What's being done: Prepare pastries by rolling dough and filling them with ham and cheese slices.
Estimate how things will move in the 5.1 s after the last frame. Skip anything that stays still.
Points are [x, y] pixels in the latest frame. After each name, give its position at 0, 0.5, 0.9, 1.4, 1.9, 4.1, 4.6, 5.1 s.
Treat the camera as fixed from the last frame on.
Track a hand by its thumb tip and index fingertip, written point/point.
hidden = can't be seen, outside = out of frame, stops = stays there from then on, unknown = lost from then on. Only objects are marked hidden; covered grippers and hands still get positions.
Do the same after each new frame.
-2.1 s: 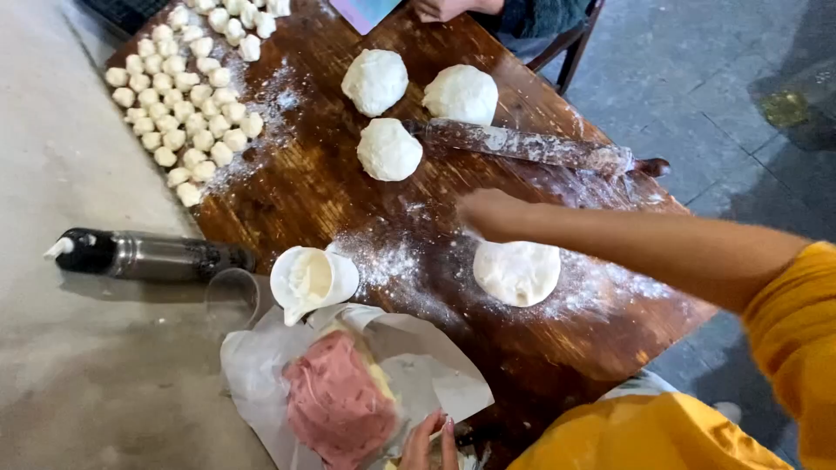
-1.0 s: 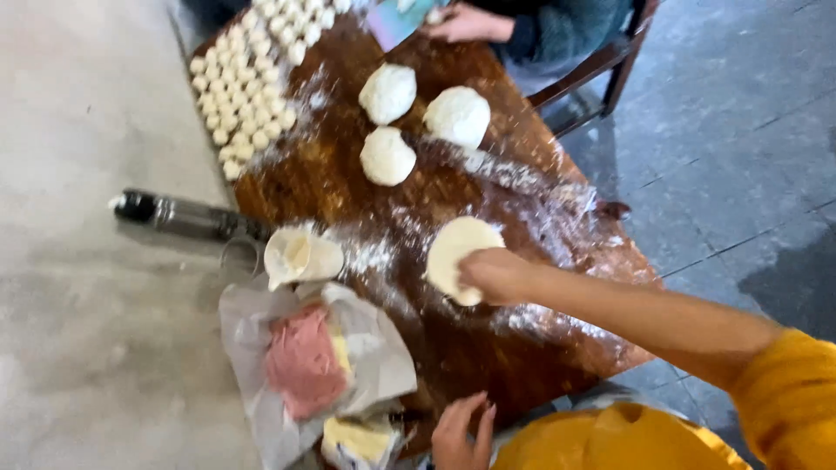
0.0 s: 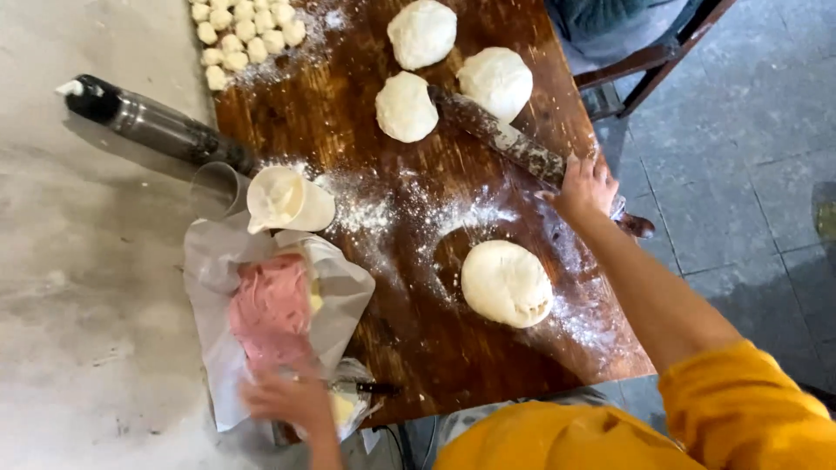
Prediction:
flattened piece of dough: [506, 283] [506, 283] [506, 283] [506, 283] [506, 283] [473, 242] [466, 228] [504, 257]
wooden rolling pin: [533, 157] [527, 305] [513, 248] [480, 176] [466, 124] hidden [611, 348] [611, 348]
left hand: [291, 359]/[267, 353] [386, 305]/[360, 293] [476, 282]/[447, 253] [414, 178]/[385, 164] [425, 140]/[401, 121] unknown
right hand: [545, 193]/[573, 155] [586, 321]/[573, 278] [530, 267]/[542, 218] [478, 161]/[496, 122] [465, 136]/[487, 83] [464, 212]/[452, 191] [539, 226]/[543, 211] [592, 314]/[595, 271]

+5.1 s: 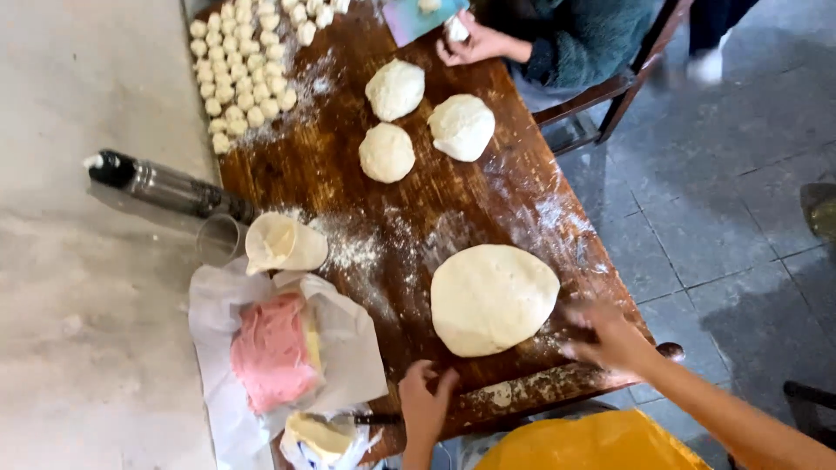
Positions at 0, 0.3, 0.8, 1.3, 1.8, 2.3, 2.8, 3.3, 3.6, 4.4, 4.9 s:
flattened piece of dough: [492, 299] [492, 299] [492, 299] [492, 299] [492, 299] [492, 299] [492, 299] [492, 299] [494, 303] [448, 238] [485, 313]
wooden rolling pin: [536, 389] [511, 336] [412, 172] [402, 190] [377, 177] [427, 240] [466, 303] [501, 398] stops
left hand: [453, 376]/[427, 361] [455, 409]/[442, 368] [413, 252]/[383, 237] [435, 283]/[403, 263] [398, 200]/[373, 187] [413, 265]/[405, 263] [465, 350]/[434, 325] [422, 383]/[415, 374] [434, 270]/[418, 278] [376, 302]/[386, 293] [425, 376]/[431, 363]
right hand: [568, 350]/[570, 308] [600, 364]/[581, 322] [486, 217]/[500, 169] [493, 257]/[509, 217] [447, 183]/[473, 140] [514, 233]/[529, 235] [527, 339]/[538, 287] [587, 396]/[571, 357] [489, 244]/[506, 225] [511, 235]/[497, 231] [567, 343]/[554, 334]

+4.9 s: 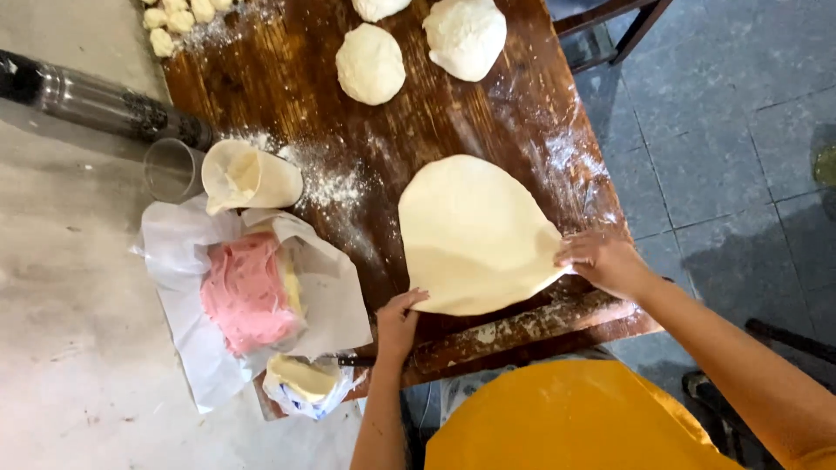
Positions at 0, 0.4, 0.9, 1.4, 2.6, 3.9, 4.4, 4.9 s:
flattened piece of dough: [475, 238] [470, 239] [470, 239] [470, 239] [470, 239] [470, 239] [479, 253] [456, 233]
wooden rolling pin: [522, 328] [522, 313] [449, 230] [431, 170] [447, 190] [531, 360] [540, 380] [540, 380]
left hand: [416, 308]/[423, 294] [455, 366]/[433, 330] [402, 248]/[364, 228] [403, 215]/[369, 195] [406, 213]/[373, 202] [460, 365]/[439, 343] [419, 223]/[407, 232] [335, 280]/[339, 274]
right hand: [570, 265]/[557, 257] [599, 318]/[584, 274] [490, 218]/[515, 161] [460, 199]/[483, 142] [483, 198]/[499, 153] [585, 348]/[576, 313] [463, 201]/[479, 179] [554, 161]/[542, 153]

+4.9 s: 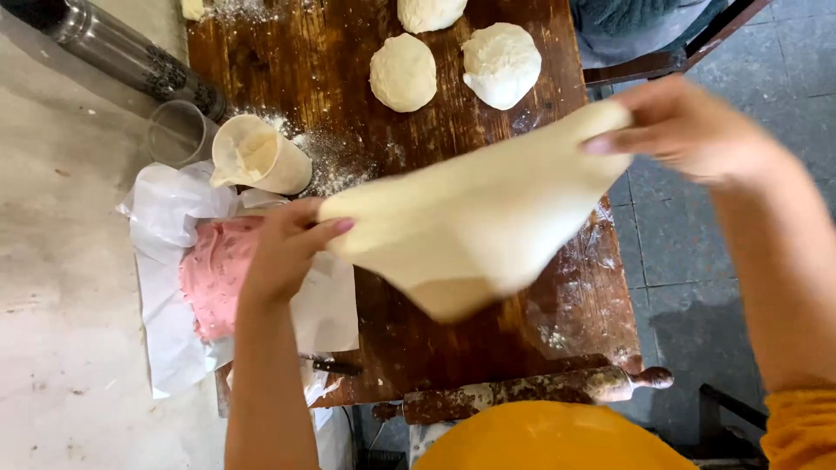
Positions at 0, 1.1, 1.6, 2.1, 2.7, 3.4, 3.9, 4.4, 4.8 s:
flattened piece of dough: [473, 215] [478, 264] [464, 232] stops
wooden rolling pin: [520, 394] [520, 394] [502, 338] [477, 285] [493, 298] [467, 206] [450, 171] [444, 130] [463, 235]
left hand: [352, 227]/[356, 223] [419, 349]/[405, 351] [444, 369]/[422, 330] [410, 262]/[381, 235] [434, 311]/[407, 278] [415, 208]/[384, 185] [406, 170]/[373, 145] unknown
right hand: [597, 150]/[585, 142] [566, 315]/[576, 308] [558, 348]/[565, 304] [497, 245]/[521, 201] [530, 302]/[538, 254] [473, 196]/[500, 153] [465, 162]/[489, 120] [479, 87]/[501, 43] [503, 203]/[507, 197]

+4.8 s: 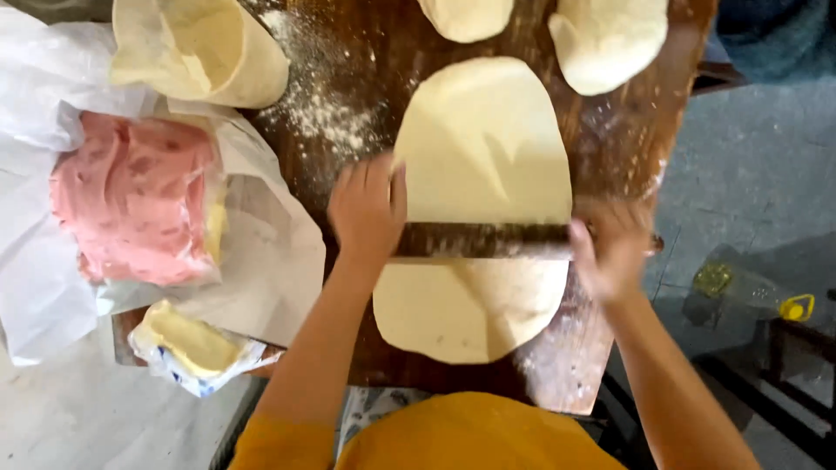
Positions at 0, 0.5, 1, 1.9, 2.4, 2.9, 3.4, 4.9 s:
wooden rolling pin: [494, 240] [498, 385] [550, 373] [280, 147] stops
left hand: [413, 178]/[397, 163] [445, 411]/[421, 361] [487, 428]/[464, 377] [177, 415]/[175, 398] [141, 429]/[144, 413] [152, 401]/[156, 388] [59, 300]/[84, 278] [170, 381]/[180, 370]
right hand: [573, 228]/[571, 212] [535, 433]/[556, 386] [588, 462]/[621, 422] [245, 225]/[249, 210] [185, 204]/[187, 192] [148, 194]/[156, 191] [119, 282]/[109, 276] [157, 116]/[172, 121]

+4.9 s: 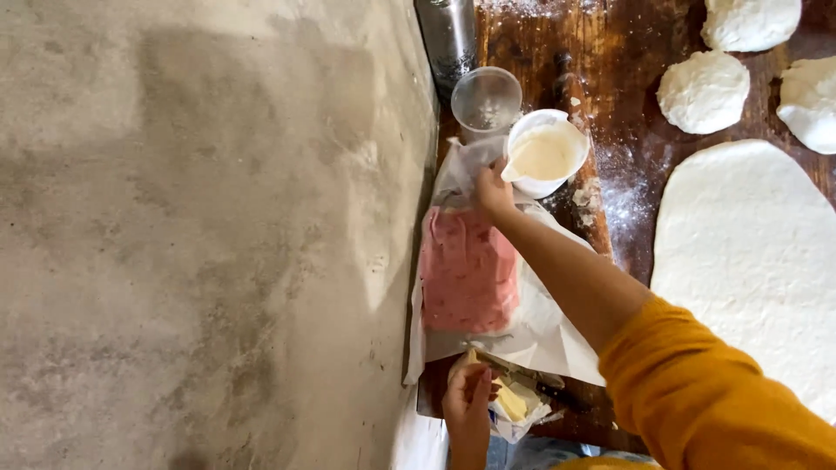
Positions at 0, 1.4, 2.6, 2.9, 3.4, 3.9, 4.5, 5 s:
pink ham slice: [468, 270] [464, 270] [448, 272] [446, 271] [441, 272] [448, 339] [777, 319] [785, 337]
left hand: [484, 372]/[486, 366] [487, 389]/[488, 385] [444, 306]/[432, 293] [453, 310]/[435, 293] [450, 311]/[432, 296] [463, 366]/[438, 335] [764, 318]/[754, 299] [779, 373]/[761, 353]
right hand: [474, 165]/[470, 171] [429, 216]/[432, 202] [480, 294]/[467, 278] [467, 301]/[455, 279] [461, 280]/[454, 276] [491, 273]/[489, 280] [823, 334]/[807, 321] [831, 386]/outside

